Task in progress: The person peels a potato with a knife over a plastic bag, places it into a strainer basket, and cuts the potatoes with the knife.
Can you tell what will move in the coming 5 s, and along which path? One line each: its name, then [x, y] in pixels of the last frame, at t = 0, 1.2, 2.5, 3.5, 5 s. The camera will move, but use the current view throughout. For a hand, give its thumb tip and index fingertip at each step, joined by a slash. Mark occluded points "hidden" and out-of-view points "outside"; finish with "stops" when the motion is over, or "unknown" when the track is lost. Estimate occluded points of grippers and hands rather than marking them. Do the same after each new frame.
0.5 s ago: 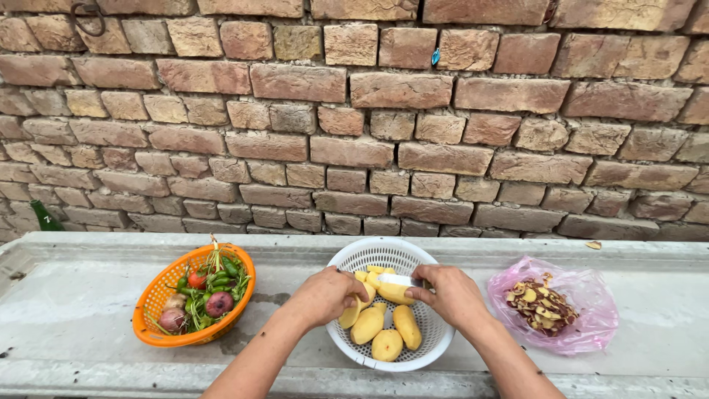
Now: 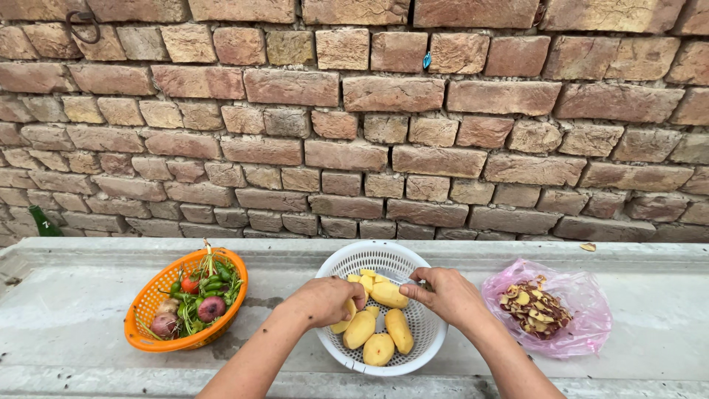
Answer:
small kitchen knife: [408, 284] [390, 261] [374, 265] [377, 256] [372, 262]
peeled potato half: [346, 317] [370, 276] stops
left hand: [345, 321]/[356, 308] [355, 276]/[364, 271] [352, 277]/[360, 276] [356, 277]/[366, 276] [357, 274]/[365, 272]
right hand: [402, 290]/[414, 279] [375, 284]/[389, 283] [375, 273]/[392, 302] [368, 288]/[385, 289] [379, 271]/[391, 304]

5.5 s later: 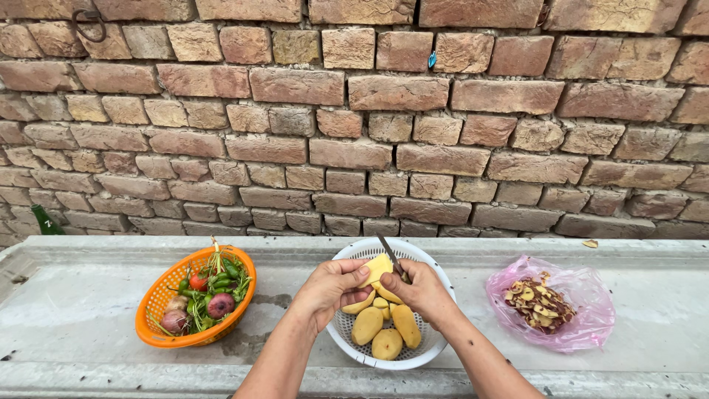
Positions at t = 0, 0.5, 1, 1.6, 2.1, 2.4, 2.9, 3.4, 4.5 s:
small kitchen knife: [393, 258] [385, 250] [384, 251] [378, 256] [377, 251] [388, 259] [386, 285] [393, 305] [393, 305]
left hand: [367, 268]/[376, 268] [370, 269]/[380, 270] [372, 268]/[381, 270] [369, 265]/[379, 263] [367, 269]/[376, 260] [365, 269]/[374, 261] [367, 283]/[372, 275] [376, 267]/[363, 226] [372, 246]/[358, 199]
right hand: [381, 277]/[382, 279] [378, 278]/[377, 273] [378, 276]/[382, 278] [383, 269]/[397, 296] [389, 261]/[400, 292] [380, 273]/[385, 284] [371, 301]/[392, 286] [380, 270]/[392, 226] [380, 238]/[396, 192]

